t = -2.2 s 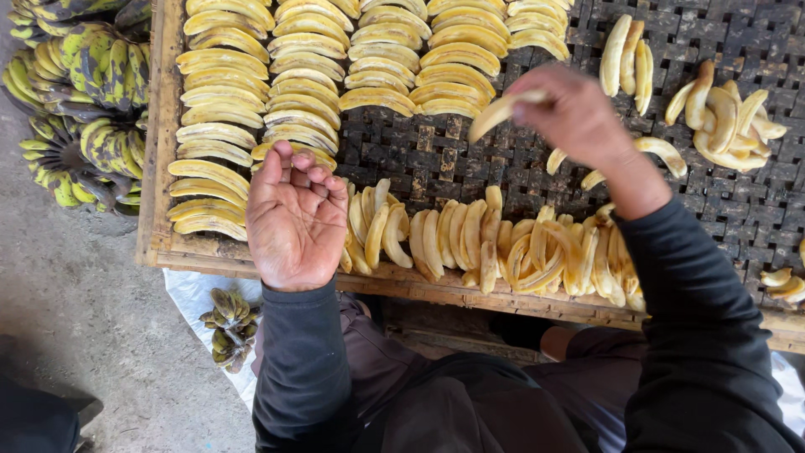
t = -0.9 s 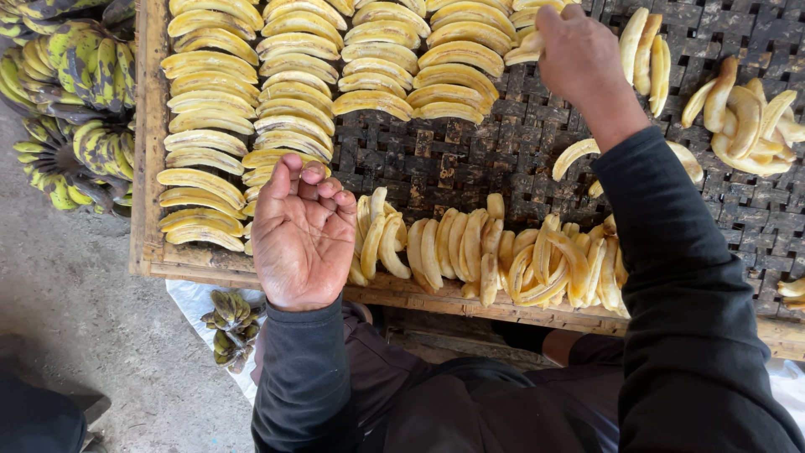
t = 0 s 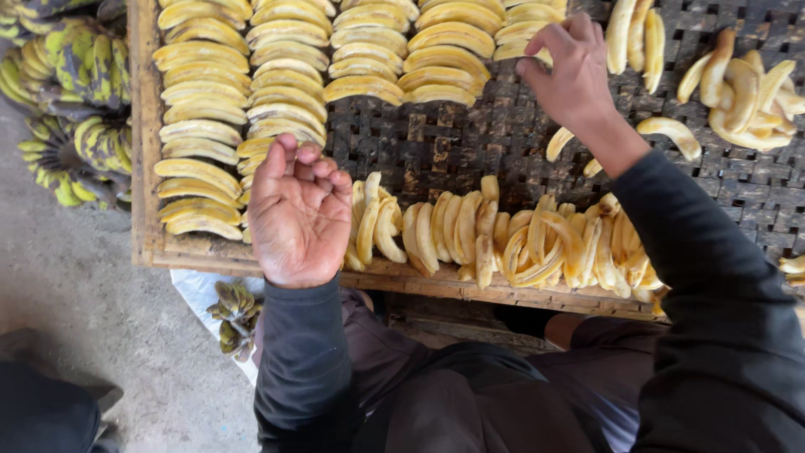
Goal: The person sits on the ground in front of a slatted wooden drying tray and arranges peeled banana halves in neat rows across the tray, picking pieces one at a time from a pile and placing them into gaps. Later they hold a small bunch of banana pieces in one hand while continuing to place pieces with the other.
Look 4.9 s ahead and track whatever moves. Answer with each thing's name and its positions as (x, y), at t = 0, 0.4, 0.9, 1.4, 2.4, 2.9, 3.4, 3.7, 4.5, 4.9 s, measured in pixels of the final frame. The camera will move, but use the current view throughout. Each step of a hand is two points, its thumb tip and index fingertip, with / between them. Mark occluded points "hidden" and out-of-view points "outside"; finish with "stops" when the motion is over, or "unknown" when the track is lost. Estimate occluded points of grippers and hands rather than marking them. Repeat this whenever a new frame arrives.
peeled banana half: hidden hidden hidden hidden (424, 125) (473, 137) (507, 117) (520, 47) (515, 70) (515, 70)
peeled banana half: hidden hidden hidden hidden hidden hidden (469, 168) (460, 176) (465, 155) (546, 105)
golden peeled banana half: hidden hidden hidden hidden hidden hidden (492, 158) (476, 168) (470, 167) (467, 167)
brown-tipped peeled banana half: hidden hidden hidden hidden hidden hidden (453, 161) (440, 174) (453, 174) (440, 179)
left hand: (270, 151)/(285, 149) (256, 146)/(271, 142) (225, 161)/(240, 152) (243, 159)/(259, 152) (384, 121)/(431, 101) (445, 123)/(469, 108) (449, 137)/(461, 128) (429, 147)/(444, 141) (440, 150)/(461, 138) (428, 159)/(442, 145)
right hand: (518, 76)/(528, 64) (440, 260)/(406, 249) (433, 251)/(411, 249) (436, 238)/(418, 232) (415, 148)/(416, 103) (474, 160)/(488, 127) (499, 130)/(507, 109) (537, 52)/(542, 49) (468, 171)/(487, 147) (542, 84)/(535, 83)

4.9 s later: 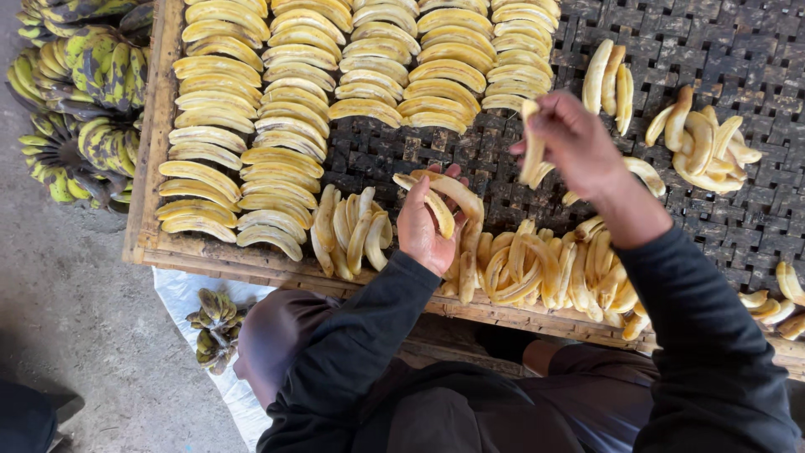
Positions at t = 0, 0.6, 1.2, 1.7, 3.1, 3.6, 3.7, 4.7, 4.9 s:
peeled banana half: (532, 141) (496, 115) (508, 114) stops
golden peeled banana half: (458, 191) (458, 190) (490, 177) (498, 128) (510, 115) hidden hidden hidden hidden
brown-tipped peeled banana half: (433, 201) (436, 199) (445, 208) (437, 202) (463, 186) (494, 127) (496, 126) stops
peeled banana half: hidden hidden hidden hidden (476, 227) (456, 217) (455, 218) (520, 156) (496, 142)
left hand: (423, 182)/(436, 170) (426, 181)/(444, 171) (442, 188)/(456, 180) (432, 184)/(450, 174) (428, 180)/(487, 178) (418, 180)/(457, 177) (419, 181)/(457, 180) (380, 168)/(413, 151) (337, 165)/(372, 150)
right hand: (529, 122)/(523, 121) (496, 109)/(499, 108) (491, 175)/(497, 168) (507, 144)/(513, 127) (476, 194)/(471, 180) (509, 127)/(512, 117) (511, 124)/(516, 115) (517, 160)/(518, 159) (502, 142)/(504, 135)

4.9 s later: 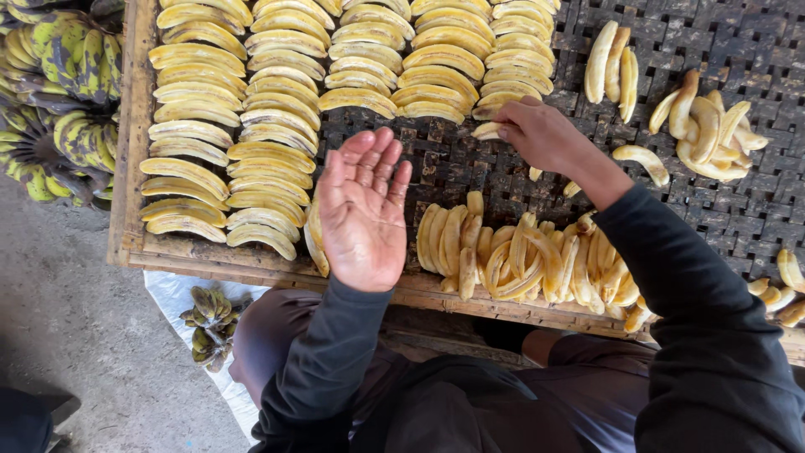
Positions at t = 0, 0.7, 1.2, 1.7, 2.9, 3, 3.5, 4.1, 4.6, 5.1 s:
bunch of peeled banana halves: hidden hidden hidden hidden (399, 196) (401, 206) (349, 236) (335, 226) (267, 193) (268, 201)
left hand: (328, 159)/(364, 142) (177, 165)/(215, 138) (301, 191)/(293, 182) (313, 180)/(296, 167) (390, 211)/(383, 192) (377, 207)/(381, 190) (303, 205)/(338, 192) (281, 210)/(329, 177) (196, 169)/(255, 150) (206, 186)/(251, 163)
right hand: (501, 129)/(503, 122) (520, 211)/(522, 197) (448, 307)/(444, 285) (368, 208)/(374, 179) (406, 211)/(411, 190) (408, 214)/(416, 190) (427, 199)/(420, 174) (410, 194)/(411, 169) (396, 150)/(392, 126) (371, 178)/(395, 152)

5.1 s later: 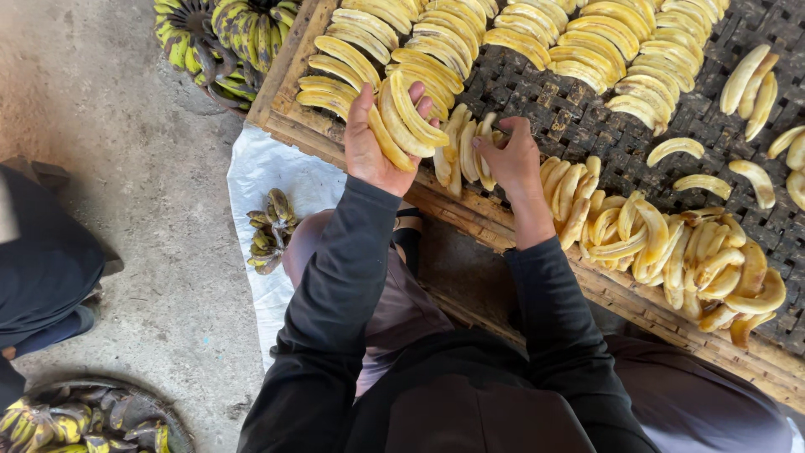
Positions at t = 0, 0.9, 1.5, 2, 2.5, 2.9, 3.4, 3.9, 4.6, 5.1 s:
bunch of peeled banana halves: (402, 121) (433, 135) (388, 114) (390, 119) (411, 90) (404, 94) (393, 97) (394, 98) (385, 104) (385, 105)
yellow peeled banana half: hidden hidden hidden (471, 125) (483, 124) (519, 60) (505, 60) (513, 63) stops
yellow peeled banana half: hidden hidden hidden hidden hidden (471, 124) (471, 124) (472, 124) (541, 85) (497, 66)
left hand: (361, 87)/(402, 82) (399, 96)/(437, 90) (339, 90)/(378, 71) (341, 96)/(379, 79) (359, 59)/(402, 42) (351, 64)/(391, 44) (339, 75)/(378, 54) (342, 75)/(380, 57) (329, 82)/(366, 61) (328, 88)/(365, 66)
right hand: (476, 142)/(504, 128) (444, 125)/(460, 84) (432, 167)/(439, 142) (476, 147)/(480, 125) (484, 132)/(494, 120) (534, 65)/(532, 55) (523, 57)/(530, 47) (481, 140)/(484, 122) (549, 64)/(560, 59) (499, 81)/(510, 60)

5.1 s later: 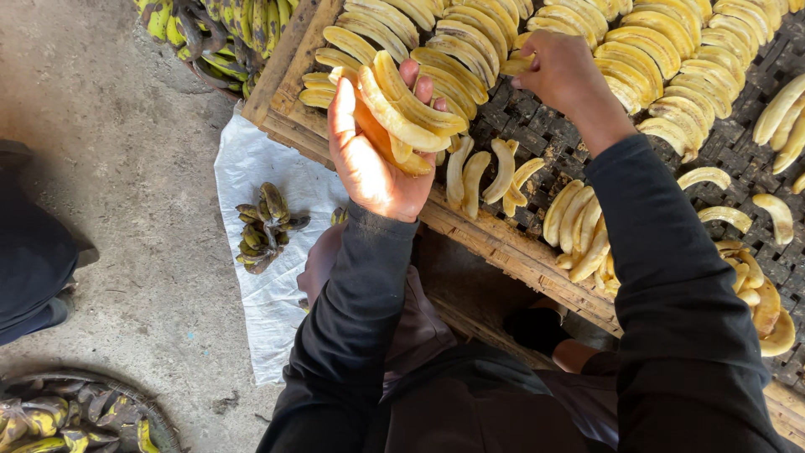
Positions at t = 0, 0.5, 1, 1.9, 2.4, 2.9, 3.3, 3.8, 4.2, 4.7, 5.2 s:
yellow peeled banana half: (518, 64) (531, 76) stops
pale curved banana half: (503, 170) (503, 170) (503, 165) (595, 93) (584, 97) (627, 68) (579, 106) (595, 110) stops
slender peeled banana half: hidden hidden hidden (506, 173) (506, 173) (506, 173) (506, 173) (506, 173) (496, 156) (563, 116) (576, 120)
right hand: (516, 79)/(531, 56) (515, 108)/(533, 104) (496, 163)/(503, 141) (615, 100)/(626, 104) (580, 111)/(592, 87) (617, 83)/(631, 71) (591, 116)/(601, 116) (508, 177)/(506, 141) (486, 175)/(484, 142) (584, 122)/(596, 120) (598, 131)/(612, 125)

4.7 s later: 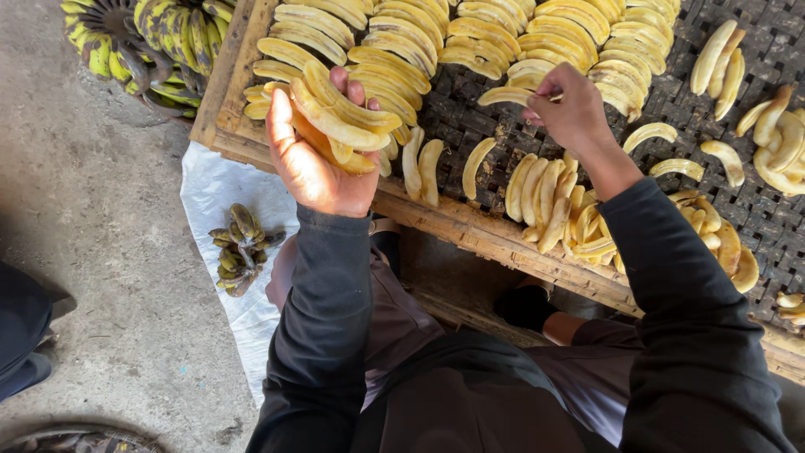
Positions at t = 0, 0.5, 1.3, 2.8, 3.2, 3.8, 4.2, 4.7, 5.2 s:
slender peeled banana half: (507, 96) (522, 98) (527, 97) (527, 97) (527, 97) (527, 97) (527, 97) (527, 97) hidden
slender yellow banana half: (474, 165) (474, 165) (494, 134) hidden hidden hidden (529, 112) (529, 112) hidden
thick peeled banana half: (429, 171) (429, 171) (429, 171) (459, 77) (458, 77) (450, 90) (455, 91) (462, 92) hidden
long pale banana half: (411, 164) (411, 164) (411, 164) (411, 164) (411, 164) (411, 164) (411, 164) (425, 185) (444, 110)
right hand: (531, 98)/(541, 95) (547, 106)/(559, 99) (503, 146)/(505, 141) (469, 96)/(472, 68) (468, 75)/(482, 55) (471, 96)/(478, 93) (440, 137)/(428, 128) (440, 177)/(425, 165) (450, 129)/(452, 98)

